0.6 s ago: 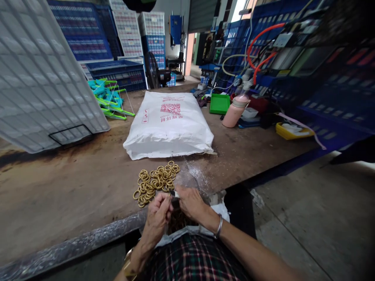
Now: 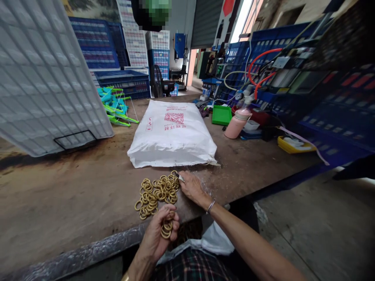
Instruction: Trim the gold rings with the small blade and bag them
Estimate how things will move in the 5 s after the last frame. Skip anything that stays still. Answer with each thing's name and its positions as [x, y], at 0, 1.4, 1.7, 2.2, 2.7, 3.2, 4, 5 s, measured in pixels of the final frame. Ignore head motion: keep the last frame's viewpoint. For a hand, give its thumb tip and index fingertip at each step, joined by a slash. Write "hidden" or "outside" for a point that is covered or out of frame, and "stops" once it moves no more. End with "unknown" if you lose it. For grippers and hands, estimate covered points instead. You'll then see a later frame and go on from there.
small thread snips: [181, 179] [185, 203] [187, 200] [179, 210] [183, 178] [185, 194] [186, 200] [183, 175]
gold ring: hidden hidden hidden hidden hidden [180, 197] [177, 206] hidden
left hand: [170, 207]/[172, 210] [178, 207]/[177, 214] [177, 207]/[176, 214] [175, 207]/[174, 215] [174, 208]/[174, 216] [173, 203]/[171, 209] [178, 207]/[177, 214] [172, 207]/[172, 216]
right hand: [181, 179]/[178, 178] [177, 202]/[175, 209] [182, 201]/[178, 204] [184, 214]/[178, 211] [184, 181]/[184, 179] [186, 194]/[181, 192] [180, 199]/[179, 205] [182, 178]/[181, 174]

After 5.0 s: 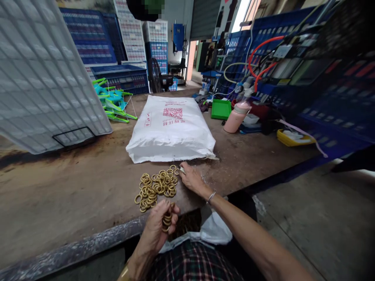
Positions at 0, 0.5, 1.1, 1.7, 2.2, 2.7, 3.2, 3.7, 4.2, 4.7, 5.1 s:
small thread snips: [182, 169] [184, 172] [182, 189] [181, 189] [181, 194] [175, 199] [179, 165] [179, 163] [181, 190] [182, 192] [182, 198]
gold ring: hidden hidden [173, 167] [173, 167] [173, 167] [173, 167] [172, 174] [172, 182] [172, 190] [173, 198] [177, 198]
left hand: [171, 199]/[171, 208] [170, 197]/[169, 201] [171, 194]/[173, 199] [174, 197]/[174, 203] [173, 195]/[173, 203] [172, 197]/[171, 206] [175, 204]/[177, 213] [171, 200]/[171, 206] [170, 190]/[172, 192] [174, 198]/[175, 204] [176, 197]/[176, 204]
right hand: [181, 172]/[180, 169] [181, 173]/[180, 173] [174, 189]/[174, 191] [174, 189]/[175, 197] [179, 195]/[177, 199] [181, 201]/[175, 198] [178, 167]/[177, 166] [178, 166]/[178, 164] [175, 189]/[175, 190] [176, 192]/[176, 197] [184, 202]/[180, 203]

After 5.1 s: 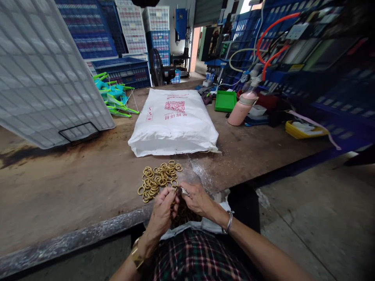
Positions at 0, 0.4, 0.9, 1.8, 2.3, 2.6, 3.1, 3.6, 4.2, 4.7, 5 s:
small thread snips: [183, 190] [181, 194] [186, 168] [183, 180] [183, 184] [182, 185] [181, 189] [176, 191] [176, 192] [177, 193] [183, 176]
bunch of gold rings: hidden hidden [171, 211] hidden hidden hidden hidden hidden hidden hidden [175, 218]
gold ring: hidden hidden hidden [172, 186] [174, 190] [172, 188] [172, 188] [171, 191] [171, 192] [171, 192] [181, 194]
left hand: [176, 189]/[177, 196] [176, 192]/[175, 199] [175, 192]/[175, 199] [172, 188]/[171, 186] [174, 191]/[176, 198] [172, 189]/[174, 196] [171, 187]/[173, 194] [171, 188]/[173, 197] [172, 190]/[173, 198] [172, 190]/[172, 200] [178, 194]/[179, 205]
right hand: [185, 194]/[181, 195] [185, 198]/[179, 196] [185, 171]/[184, 170] [177, 184]/[176, 185] [174, 185]/[177, 192] [172, 186]/[174, 191] [181, 190]/[176, 193] [181, 193]/[176, 194] [181, 192]/[176, 191] [181, 195]/[176, 194] [186, 179]/[183, 178]

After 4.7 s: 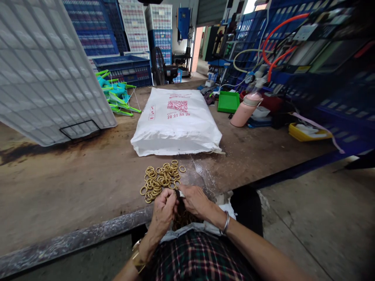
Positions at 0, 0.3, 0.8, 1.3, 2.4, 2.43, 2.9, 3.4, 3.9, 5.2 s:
small thread snips: [180, 194] [186, 177] [183, 166] [188, 176] [185, 183] [185, 183] [185, 181] [178, 192] [187, 176] [189, 183]
bunch of gold rings: hidden [180, 219] [171, 208] hidden hidden hidden hidden hidden [176, 233] hidden
gold ring: [175, 193] [185, 195] hidden hidden hidden hidden hidden hidden hidden hidden
gold ring: [182, 169] [182, 169] [180, 177] [179, 187] [176, 188] [176, 188] [176, 190] [173, 192] [186, 220] hidden
left hand: [176, 191]/[176, 201] [183, 196]/[184, 206] [177, 193]/[176, 193] unknown
right hand: [184, 196]/[179, 195] [189, 180]/[186, 178] [183, 168]/[183, 165] [183, 183]/[182, 184] [177, 185]/[181, 191] [177, 185]/[180, 191] [179, 184]/[179, 191] [184, 196]/[178, 195] [189, 180]/[186, 182] [185, 184]/[184, 187]

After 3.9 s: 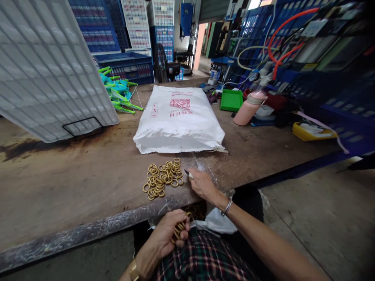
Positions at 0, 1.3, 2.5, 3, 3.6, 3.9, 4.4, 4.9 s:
small thread snips: [189, 174] [192, 180] [194, 188] [186, 196] [188, 173] [181, 156] [182, 156] [185, 183]
gold ring: [180, 182] [185, 185] [184, 193] [181, 195] [185, 196] [175, 200] [173, 203] hidden
left hand: [188, 212]/[187, 220] [188, 208]/[187, 221] [185, 194]/[185, 199] [182, 192]/[182, 199] [186, 197]/[187, 204] [177, 195]/[177, 195] [174, 189]/[174, 194] [182, 184]/[181, 187]
right hand: [191, 178]/[189, 179] [188, 181]/[186, 184] [187, 187]/[189, 194] [191, 200]/[186, 201] [192, 177]/[188, 175] [180, 158]/[180, 157] [183, 159]/[182, 159] [186, 184]/[182, 183]

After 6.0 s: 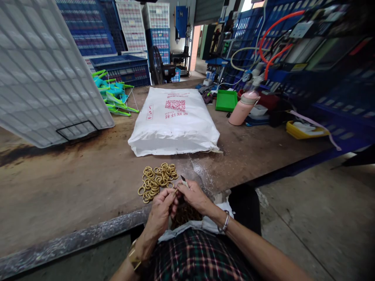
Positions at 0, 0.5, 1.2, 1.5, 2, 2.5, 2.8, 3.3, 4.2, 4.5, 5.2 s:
small thread snips: [185, 182] [186, 187] [178, 195] [181, 176] [174, 168] [188, 172] [182, 178] [181, 179] [184, 181] [187, 182] [183, 184]
gold ring: hidden hidden hidden hidden [166, 211] [167, 201] hidden hidden hidden hidden hidden
gold ring: [176, 190] [176, 190] [174, 195] [178, 200] [169, 202] hidden hidden hidden hidden hidden hidden
gold ring: hidden hidden hidden hidden hidden [178, 177] [175, 184] [171, 187] [173, 190] [176, 193] [174, 195]
left hand: [175, 191]/[177, 196] [175, 190]/[176, 196] [174, 192]/[173, 200] [176, 198]/[176, 204] [169, 193]/[169, 200] [170, 186]/[170, 190] [175, 184]/[174, 189] [171, 185]/[171, 190] [173, 193]/[173, 194] [177, 192]/[178, 202] [175, 194]/[176, 202]
right hand: [177, 186]/[178, 192] [182, 188]/[182, 194] [182, 196]/[178, 194] [185, 180]/[181, 179] [174, 170]/[173, 171] [181, 172]/[181, 179] [176, 181]/[180, 187] [172, 183]/[175, 190] [176, 187]/[178, 192] [179, 190]/[179, 194] [175, 188]/[176, 193]

